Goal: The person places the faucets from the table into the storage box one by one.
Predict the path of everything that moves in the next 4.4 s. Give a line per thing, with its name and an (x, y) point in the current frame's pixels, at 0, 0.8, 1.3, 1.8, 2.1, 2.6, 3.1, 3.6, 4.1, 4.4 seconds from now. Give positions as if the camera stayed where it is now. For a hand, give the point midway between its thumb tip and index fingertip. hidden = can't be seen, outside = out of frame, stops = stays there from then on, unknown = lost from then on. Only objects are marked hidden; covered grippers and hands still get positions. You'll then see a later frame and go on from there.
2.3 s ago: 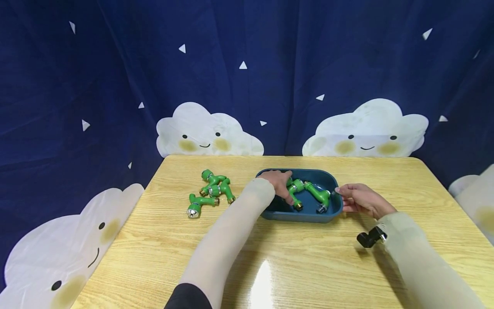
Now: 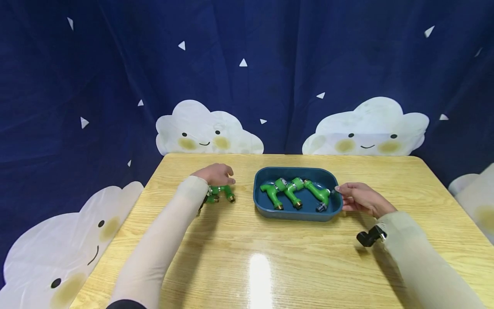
left hand: (237, 178) (231, 180) (232, 184) (234, 189) (234, 192) stops

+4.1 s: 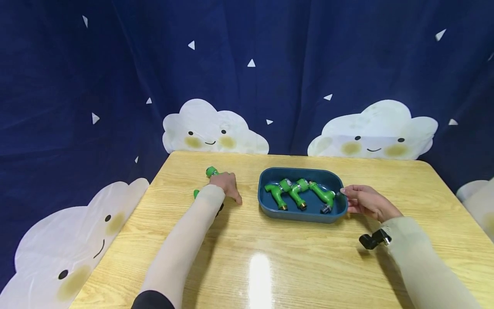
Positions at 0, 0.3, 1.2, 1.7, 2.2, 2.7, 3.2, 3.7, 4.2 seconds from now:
green faucet: hidden hidden (234, 185) (237, 183) (244, 180) (249, 180) (251, 180) (261, 180) (273, 181)
left hand: (240, 195) (239, 195) (241, 193) (244, 184) (251, 178) (257, 177) (260, 177) (269, 178) (282, 179)

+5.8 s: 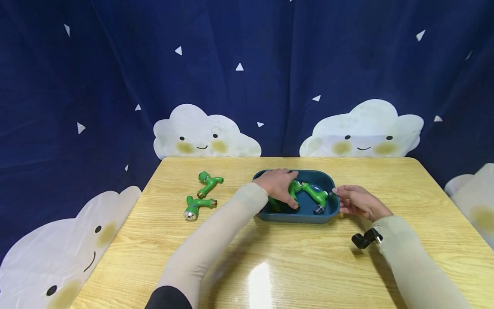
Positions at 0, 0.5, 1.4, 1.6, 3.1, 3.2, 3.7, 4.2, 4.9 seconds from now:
green faucet: (292, 189) (299, 190) (309, 194) (310, 193) (312, 197) stops
left hand: (300, 188) (307, 190) (315, 195) (315, 194) (313, 194) (314, 194) (316, 193) (309, 186) (286, 177)

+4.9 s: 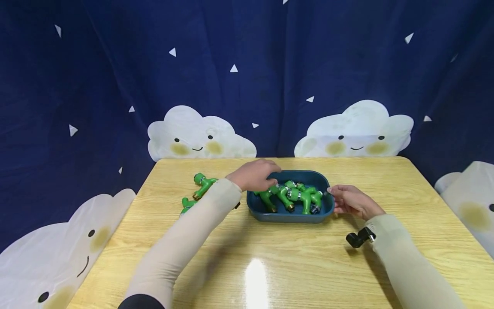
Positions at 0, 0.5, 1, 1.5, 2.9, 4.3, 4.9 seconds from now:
left hand: (282, 177) (263, 178) (244, 182) (224, 185) (207, 187) (211, 187) (212, 186)

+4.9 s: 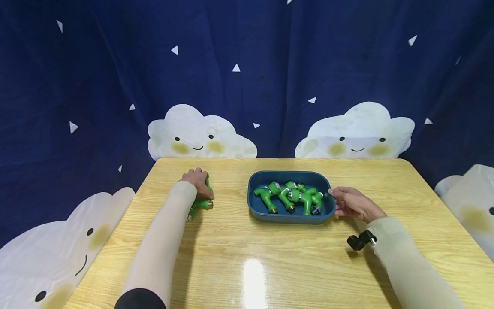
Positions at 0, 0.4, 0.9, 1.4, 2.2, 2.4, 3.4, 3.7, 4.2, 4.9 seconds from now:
green faucet: (207, 181) (207, 179) (208, 177) (208, 178) (208, 178) (208, 179) (210, 177) (217, 173) (227, 171) (248, 171)
left hand: (213, 185) (212, 186) (213, 189) (214, 189) (215, 185) (215, 185) (217, 176) (224, 175) (236, 171) (256, 171)

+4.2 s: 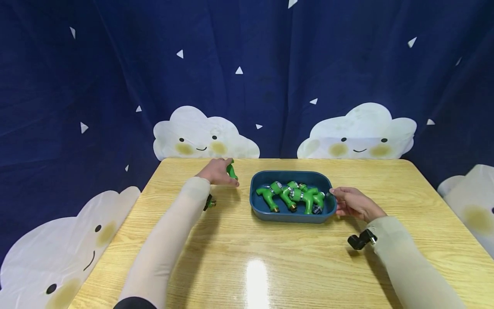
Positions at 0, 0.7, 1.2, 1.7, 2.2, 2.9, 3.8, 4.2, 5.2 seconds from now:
green faucet: (230, 171) (250, 171) (256, 174) (263, 179) (270, 182) (285, 188) (306, 191) (314, 193) (319, 194)
left hand: (238, 171) (258, 171) (264, 174) (270, 178) (278, 182) (292, 188) (313, 193) (320, 194) (324, 193)

